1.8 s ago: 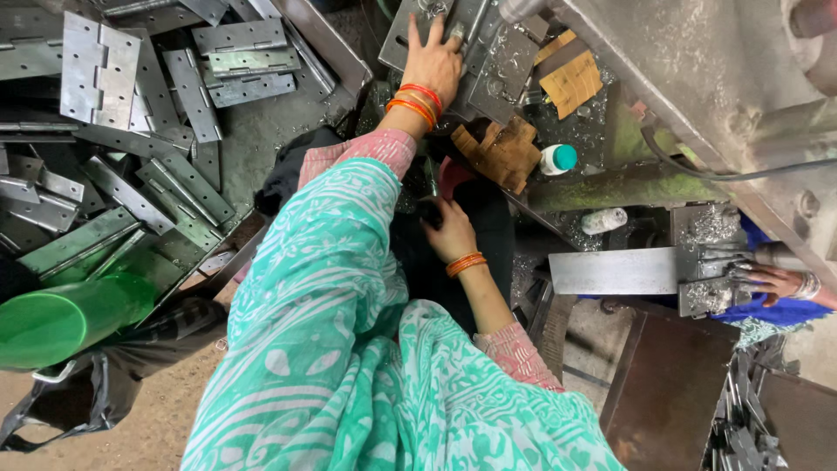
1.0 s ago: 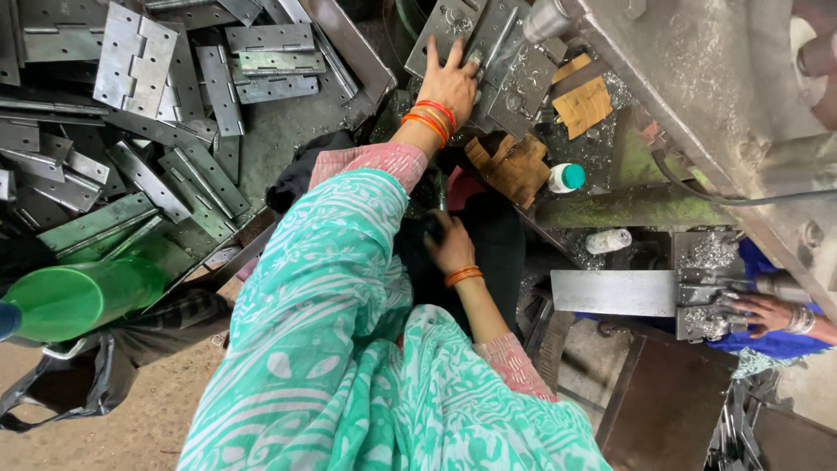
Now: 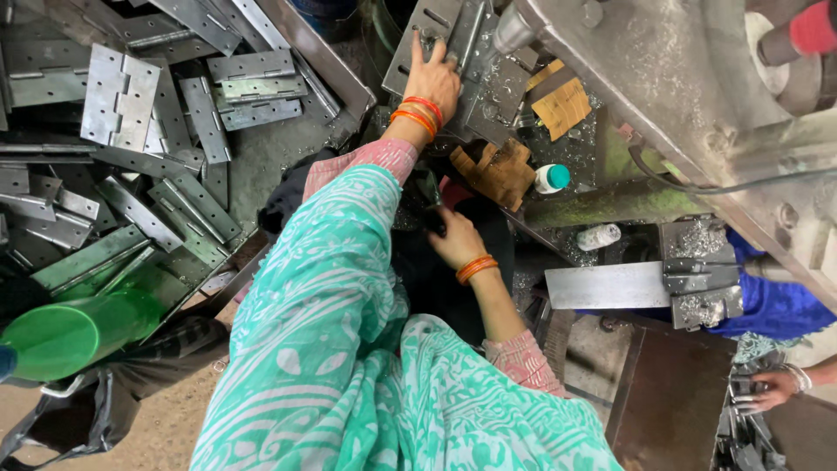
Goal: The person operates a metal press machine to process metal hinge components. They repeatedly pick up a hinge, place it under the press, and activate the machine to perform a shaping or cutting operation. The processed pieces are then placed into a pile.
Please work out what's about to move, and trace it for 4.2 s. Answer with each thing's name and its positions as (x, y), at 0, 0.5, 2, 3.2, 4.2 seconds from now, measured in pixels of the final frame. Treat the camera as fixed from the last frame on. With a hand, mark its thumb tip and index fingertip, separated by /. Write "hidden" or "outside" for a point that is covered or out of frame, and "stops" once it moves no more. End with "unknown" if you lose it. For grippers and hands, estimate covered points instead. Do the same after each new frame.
bent metal lever with black grip: (433, 220) (440, 211) (449, 204) (435, 218) (439, 216)
steel butt hinge: (471, 39) (456, 89) hidden hidden hidden
steel butt hinge: hidden hidden (465, 80) (466, 50) (474, 33)
left hand: (450, 90)/(448, 83) (438, 129)/(431, 117) (441, 130)/(445, 104) (448, 92)/(448, 88) (467, 82)/(452, 72)
right hand: (428, 235)/(431, 211) (432, 225)/(442, 198) (443, 218)/(454, 186) (431, 232)/(439, 202) (432, 230)/(438, 203)

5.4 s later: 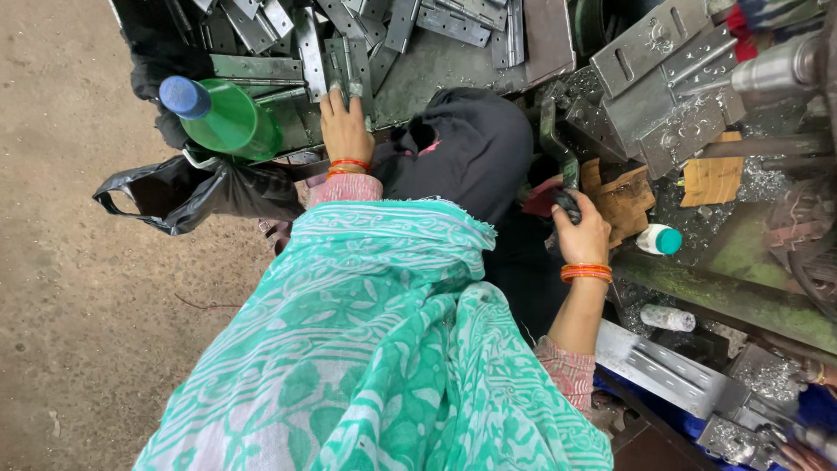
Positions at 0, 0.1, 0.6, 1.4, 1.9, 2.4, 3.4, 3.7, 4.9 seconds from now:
bent metal lever with black grip: (566, 203) (566, 201) (569, 201) (580, 201) (577, 204) (578, 205) (547, 215) (572, 201) (544, 217)
steel butt hinge: (348, 68) (347, 64) (404, 77) (444, 66) (443, 57) (745, 84) (721, 80) (733, 72) (728, 74)
steel butt hinge: hidden hidden (417, 88) (441, 77) (437, 72) (421, 69) stops
left hand: (355, 125)/(353, 97) (356, 123)/(357, 96) (384, 107)/(399, 76) (416, 94)/(422, 80) (420, 75)/(415, 35) (618, 145)/(647, 115) (620, 129)/(652, 120) (617, 132)/(644, 124) (633, 135)/(654, 125)
right hand: (555, 204)/(568, 189) (555, 204)/(568, 188) (558, 202)/(571, 185) (570, 206)/(586, 190) (566, 209)/(581, 193) (566, 211)/(586, 193) (535, 220)/(554, 200) (561, 216)/(587, 192) (534, 221)/(553, 201)

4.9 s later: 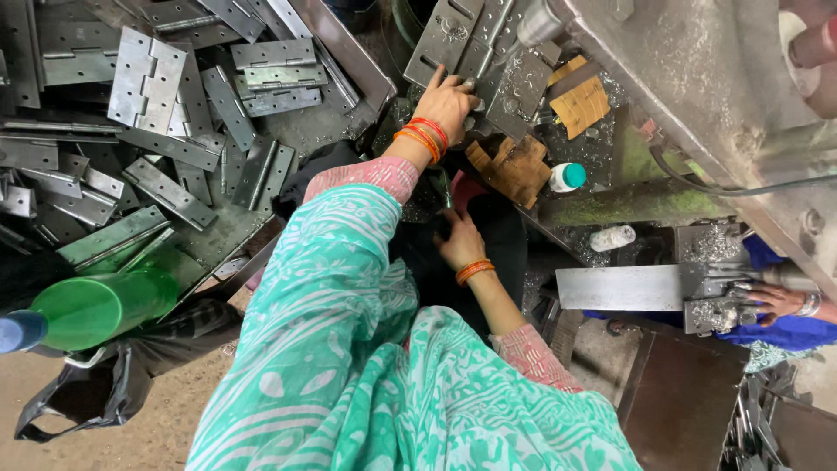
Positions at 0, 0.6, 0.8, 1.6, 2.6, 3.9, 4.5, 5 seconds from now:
bent metal lever with black grip: (443, 228) (442, 227) (451, 213) (450, 214) (435, 228) (446, 215) (443, 208) (450, 200)
steel butt hinge: (490, 50) (485, 57) (490, 49) (490, 38) (485, 40) (493, 28) (479, 39) (470, 81)
left hand: (467, 124)/(477, 106) (454, 125)/(471, 109) (454, 119)/(474, 105) (455, 103)/(458, 92) (464, 79)/(464, 76) (471, 70)/(466, 64) (458, 87)/(456, 77) (447, 128)/(446, 114)
right hand: (437, 236)/(442, 211) (435, 236)/(444, 209) (447, 226)/(453, 196) (444, 228)/(452, 200) (433, 230)/(441, 208) (438, 227)/(446, 201) (439, 223)/(447, 196) (442, 211)/(451, 188)

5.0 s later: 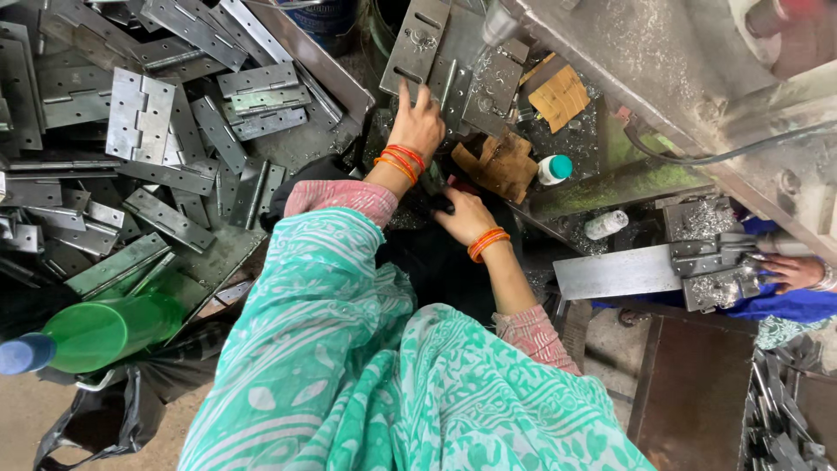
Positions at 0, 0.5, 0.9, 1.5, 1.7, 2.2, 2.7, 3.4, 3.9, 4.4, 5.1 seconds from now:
bent metal lever with black grip: (441, 203) (462, 223) (462, 223) (454, 193) (438, 237) (448, 203) (439, 219) (436, 222) (425, 241) (433, 209) (434, 207)
steel butt hinge: (449, 89) (445, 94) (486, 104) (565, 269) hidden hidden hidden hidden hidden hidden hidden
steel butt hinge: (258, 194) (258, 194) (258, 194) (258, 194) (258, 194) (258, 194) (258, 194) (258, 194) (258, 194) (258, 194) (246, 152)
steel butt hinge: hidden hidden hidden (456, 84) (460, 87) (456, 73) (461, 53) (468, 43) (473, 36) (459, 43) (459, 43)
left hand: (432, 135)/(431, 123) (428, 92)/(424, 78) (425, 84)/(427, 58) (433, 124)/(438, 111) (434, 125)/(441, 110) (442, 105)/(437, 98) (446, 90)/(442, 86) (453, 95)/(444, 89) (460, 80)/(449, 72) (302, 146)/(292, 134) (246, 153)/(230, 126)
right hand: (435, 214)/(442, 192) (464, 169)/(475, 147) (502, 133)/(512, 125) (449, 199)/(459, 170) (429, 247)/(436, 209) (442, 216)/(451, 190) (433, 231)/(440, 200) (429, 233)/(433, 203) (418, 248)/(421, 223) (426, 217)/(430, 198) (428, 217)/(430, 198)

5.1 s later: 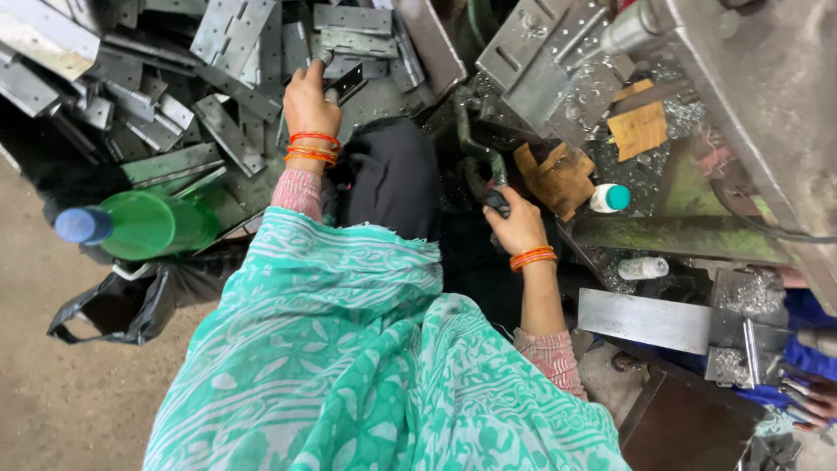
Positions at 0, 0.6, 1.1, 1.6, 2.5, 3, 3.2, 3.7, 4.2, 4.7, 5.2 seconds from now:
bent metal lever with black grip: (497, 201) (500, 202) (500, 201) (490, 210) (499, 192) (476, 214) (497, 196) (471, 220) (489, 200) (495, 198) (508, 233)
steel butt hinge: (330, 92) (568, 55) (573, 55) (578, 44) (572, 44) (569, 46) (578, 40) (590, 36) (539, 75) (544, 94) (586, 113)
left hand: (331, 92)/(325, 60) (524, 109)/(525, 94) (522, 109)/(531, 93) (529, 100)/(525, 92) (544, 79)/(541, 75) (541, 83)/(541, 71) (544, 82)/(540, 74) (558, 70)/(551, 60) (511, 125)/(503, 119) (530, 109)/(536, 96) (555, 84)/(562, 65)
right hand: (487, 210)/(495, 191) (490, 214)/(503, 193) (489, 217)/(503, 193) (479, 220)/(495, 197) (492, 206)/(507, 184) (467, 222)/(478, 197) (493, 209)/(508, 187) (463, 230)/(475, 207) (478, 212)/(492, 191) (482, 205)/(501, 181) (596, 143)/(606, 140)

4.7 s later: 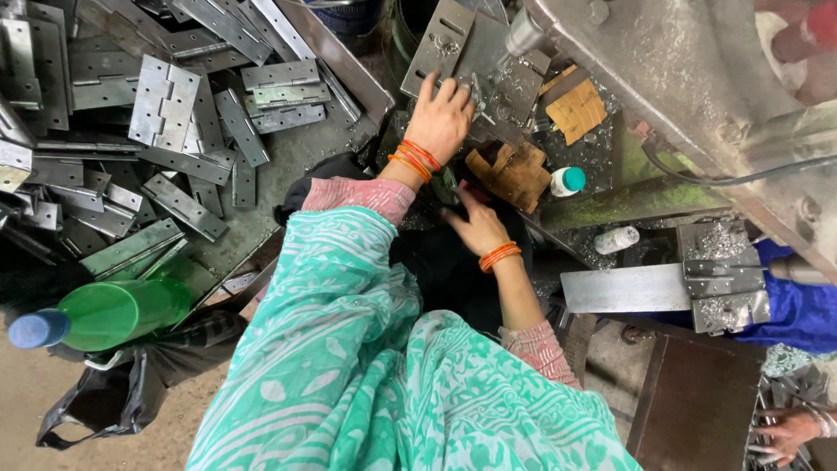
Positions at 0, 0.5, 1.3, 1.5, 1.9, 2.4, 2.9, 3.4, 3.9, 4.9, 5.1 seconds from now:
bent metal lever with black grip: (454, 205) (474, 235) (456, 226) (442, 237) (469, 216) (469, 201) (470, 206) (460, 220) (460, 222) (462, 207) (465, 210)
steel butt hinge: (476, 99) (518, 107) hidden hidden hidden hidden hidden hidden hidden hidden hidden
steel butt hinge: hidden hidden (479, 89) (474, 85) (488, 62) (461, 71) (468, 70) (466, 66) (462, 73) stops
left hand: (464, 117)/(466, 104) (480, 90)/(483, 71) (454, 125)/(461, 107) (452, 129)/(459, 108) (463, 110)/(466, 88) (437, 111)/(435, 98) (440, 105)/(445, 96) (440, 104)/(438, 97) (448, 110)/(436, 101) stops
right hand: (445, 214)/(457, 187) (532, 134)/(540, 129) (448, 240)/(460, 209) (434, 250)/(442, 220) (452, 237)/(459, 207) (442, 224)/(451, 206) (445, 226)/(453, 210) (438, 242)/(445, 209) (437, 244)/(444, 219) (443, 233)/(451, 208) (442, 233)/(451, 210)

